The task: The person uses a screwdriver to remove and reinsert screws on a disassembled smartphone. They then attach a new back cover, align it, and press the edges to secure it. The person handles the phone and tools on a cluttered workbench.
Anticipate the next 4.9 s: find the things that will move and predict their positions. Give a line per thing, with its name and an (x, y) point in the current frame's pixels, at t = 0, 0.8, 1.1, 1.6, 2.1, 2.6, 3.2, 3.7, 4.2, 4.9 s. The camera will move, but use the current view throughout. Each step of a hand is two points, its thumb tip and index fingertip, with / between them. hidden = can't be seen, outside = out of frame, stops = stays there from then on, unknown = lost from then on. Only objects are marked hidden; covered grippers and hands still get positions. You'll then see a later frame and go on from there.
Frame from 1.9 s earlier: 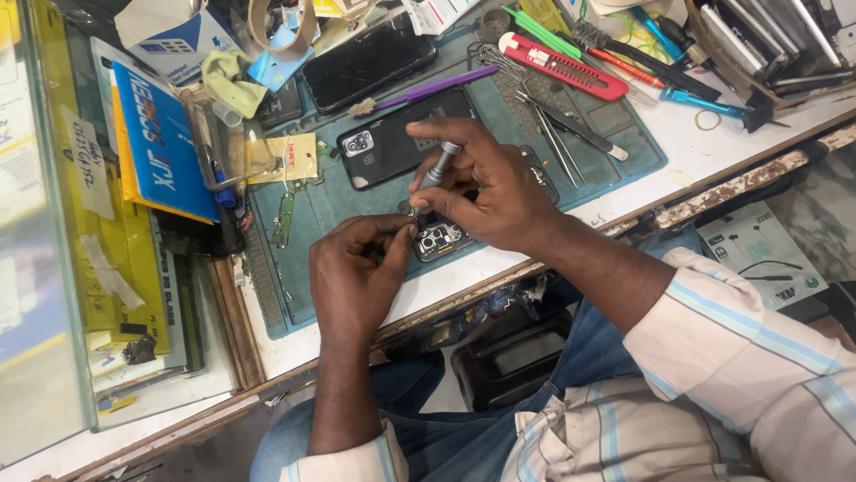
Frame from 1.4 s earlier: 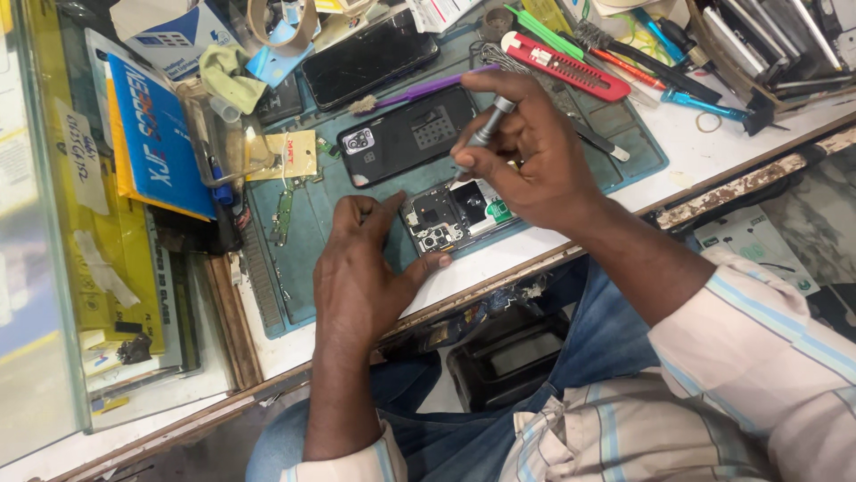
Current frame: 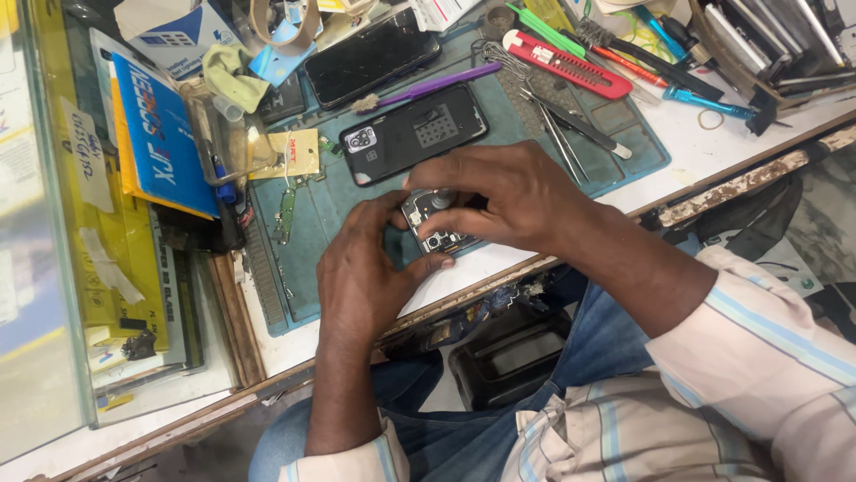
silver precision screwdriver: (440, 202) (429, 207) (435, 200) (433, 199) (433, 205) (429, 201) (481, 71) (482, 83) (496, 66) (466, 127)
left hand: (456, 268)/(403, 198) (455, 266)/(404, 216) (454, 263)/(402, 194) (451, 267)/(403, 199) (451, 267)/(400, 196) (451, 264)/(400, 197) (452, 263)/(402, 201) (453, 262)/(402, 202) (456, 264)/(402, 200) (444, 210)/(439, 192)
right hand: (423, 230)/(404, 177) (419, 236)/(397, 188) (422, 230)/(409, 175) (422, 224)/(403, 166) (427, 229)/(406, 183) (428, 234)/(396, 165) (462, 96)/(475, 5) (464, 113)/(473, 24) (472, 93)/(503, 8) (457, 155)/(451, 76)

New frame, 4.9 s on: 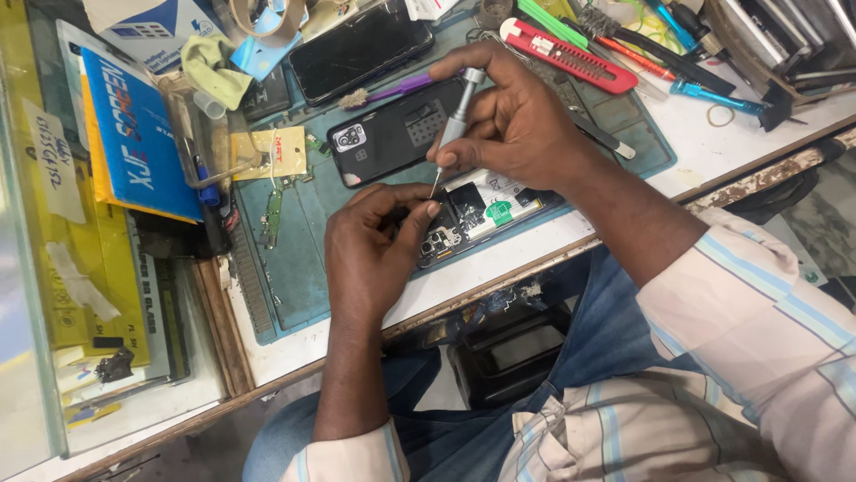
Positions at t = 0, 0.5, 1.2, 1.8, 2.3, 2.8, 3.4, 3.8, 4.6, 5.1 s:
silver precision screwdriver: (455, 126) (451, 128) (453, 136) (453, 135) (454, 136) (452, 141) (450, 139) (511, 53) (506, 61) (574, 105)
left hand: (433, 212)/(428, 194) (428, 207)/(427, 194) (420, 201)/(419, 193) (422, 202)/(418, 189) (420, 205)/(418, 194) (423, 209)/(418, 198) (427, 218)/(422, 206) (392, 205)/(390, 194) (387, 214)/(385, 209) (388, 216)/(386, 212)
right hand: (445, 155)/(437, 71) (445, 155)/(434, 74) (449, 155)/(468, 111) (449, 154)/(467, 107) (447, 156)/(464, 110) (444, 169)/(455, 116) (446, 168)/(458, 118) (484, 64)/(528, 1) (478, 72)/(521, 7) (550, 121)/(587, 50)

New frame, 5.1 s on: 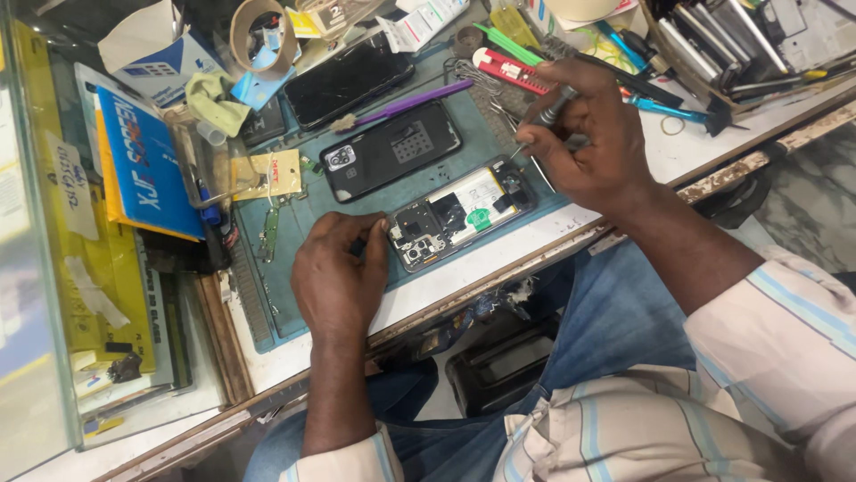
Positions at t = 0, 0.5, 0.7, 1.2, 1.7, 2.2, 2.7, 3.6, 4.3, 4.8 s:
silver precision screwdriver: (544, 116) (548, 124) (542, 126) (537, 130) (524, 136) (516, 146) (515, 146) (528, 132) (532, 102) (432, 156)
left hand: (382, 225)/(380, 221) (390, 225)/(385, 225) (392, 227)/(387, 229) (395, 229)/(388, 229) (397, 229)/(388, 231) (399, 230)/(389, 234) (397, 231)/(388, 235) (392, 228)/(386, 233) (377, 226)/(379, 221) (349, 224)/(358, 242)
right hand: (526, 132)/(551, 68) (528, 138)/(555, 66) (523, 141)/(545, 75) (516, 150)/(533, 83) (512, 155)/(506, 86) (495, 174)/(489, 115) (518, 161)/(495, 106) (515, 157)/(509, 96) (510, 135)/(539, 36) (424, 183)/(435, 86)

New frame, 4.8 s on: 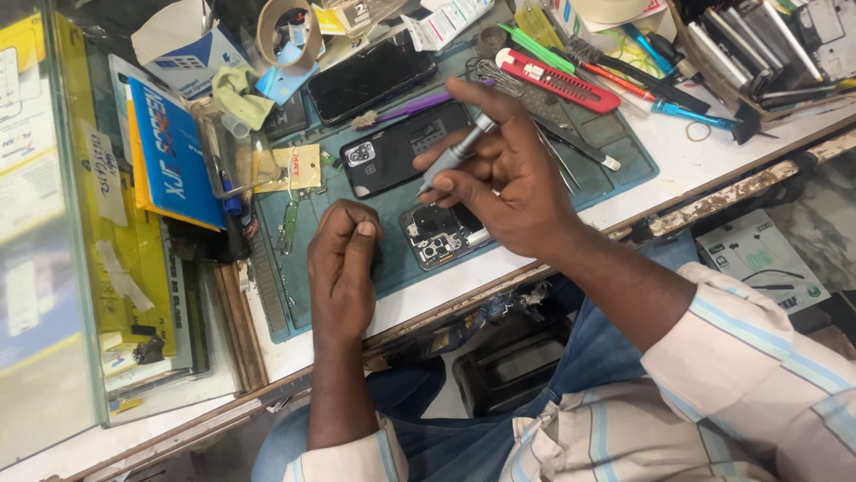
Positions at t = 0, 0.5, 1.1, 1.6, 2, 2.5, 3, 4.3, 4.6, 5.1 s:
silver precision screwdriver: (452, 157) (437, 174) (438, 179) (439, 184) (440, 173) (423, 188) (399, 196) (406, 200) (390, 212) (399, 198)
left hand: (366, 221)/(374, 239) (394, 226)/(395, 227) (395, 227)/(396, 224) (404, 231)/(402, 221) (431, 265)/(391, 208) (444, 282)/(400, 217) (444, 281)/(398, 219) (441, 278)/(387, 250) (442, 275)/(388, 245) (443, 278)/(391, 239)
right hand: (442, 183)/(458, 87) (428, 199)/(437, 108) (431, 204)/(434, 129) (426, 210)/(429, 138) (428, 197)/(432, 116) (413, 212)/(398, 136) (397, 226)/(365, 171) (389, 225)/(360, 177) (380, 233)/(349, 187) (390, 222)/(362, 166)

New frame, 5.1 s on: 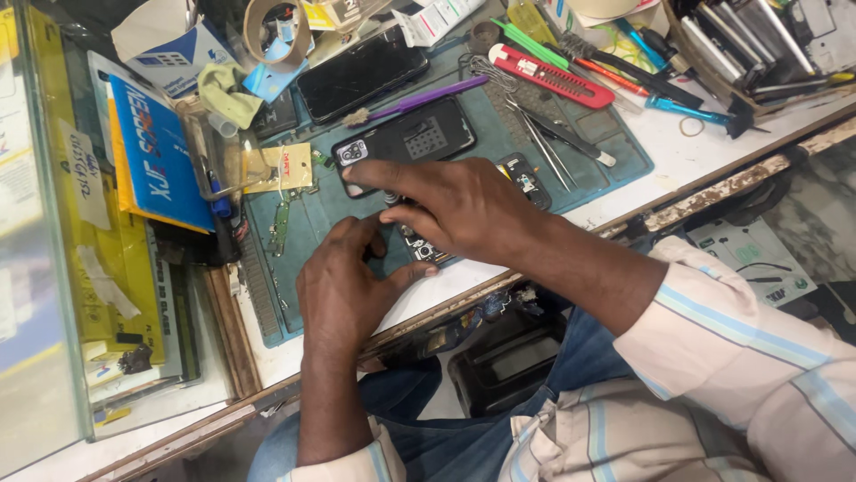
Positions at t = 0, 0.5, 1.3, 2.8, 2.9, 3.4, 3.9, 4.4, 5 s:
silver precision screwdriver: (393, 199) (412, 160) (436, 111) (496, 87) (490, 81) (448, 82) hidden hidden hidden
opened smartphone with exposed battery: (472, 212) (472, 212) (465, 213) (436, 209) stops
iridescent Vivo back cover with black inner side: (404, 146) (404, 146) (404, 146) (404, 146) (404, 146) (404, 146) (402, 151) (388, 147) (382, 150)
blue and purple striped phone case: (404, 149) (404, 149) (404, 149) (404, 149) (404, 149) (404, 149) (402, 152) (388, 149) (382, 151)
small black SIM tray: hidden hidden (420, 145) (484, 126) (484, 129) (484, 129) hidden hidden hidden
left hand: (439, 279)/(386, 240) (435, 273)/(388, 218) (423, 290)/(388, 220) (364, 220)/(354, 202) (364, 222)/(353, 203) (359, 223)/(349, 206) (344, 216)/(346, 206) (315, 198)/(317, 195) (318, 197)/(305, 184)
right hand: (384, 223)/(355, 167) (469, 120)/(414, 91) (441, 137)/(435, 111) (494, 121)/(505, 95) (488, 118)/(500, 95) (454, 102)/(439, 76) (424, 137)/(426, 121) (419, 156)/(417, 131) (428, 150)/(425, 131)

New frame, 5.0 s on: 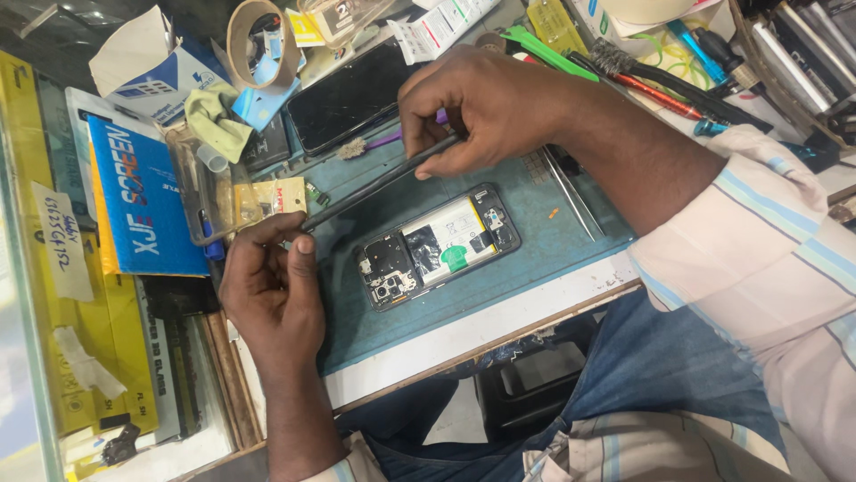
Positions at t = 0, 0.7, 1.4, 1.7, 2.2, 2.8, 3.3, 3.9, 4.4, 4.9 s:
iridescent Vivo back cover with black inner side: (372, 189) (330, 180) (321, 169) (339, 188) (351, 217) (353, 240) (355, 256) (304, 235) (309, 239) (265, 209)
blue and purple striped phone case: (372, 189) (330, 181) (321, 169) (339, 188) (349, 204) (360, 215) (352, 197) (361, 100) (356, 109) (369, 38)
left hand: (306, 235)/(292, 219) (290, 239)/(241, 186) (269, 239)/(261, 222) (263, 233)/(263, 202) (301, 249)/(266, 186) (363, 280)/(248, 174) (355, 261)/(310, 203) (226, 238)/(198, 212) (229, 232)/(215, 208) (192, 239)/(171, 216)
right hand: (427, 180)/(424, 157) (411, 198)/(348, 129) (391, 146)/(374, 81) (407, 189)/(397, 150) (427, 226)/(393, 173) (428, 243)/(371, 170) (414, 228)/(364, 152) (397, 142)/(388, 59) (391, 154)/(380, 72) (391, 32)/(372, 34)

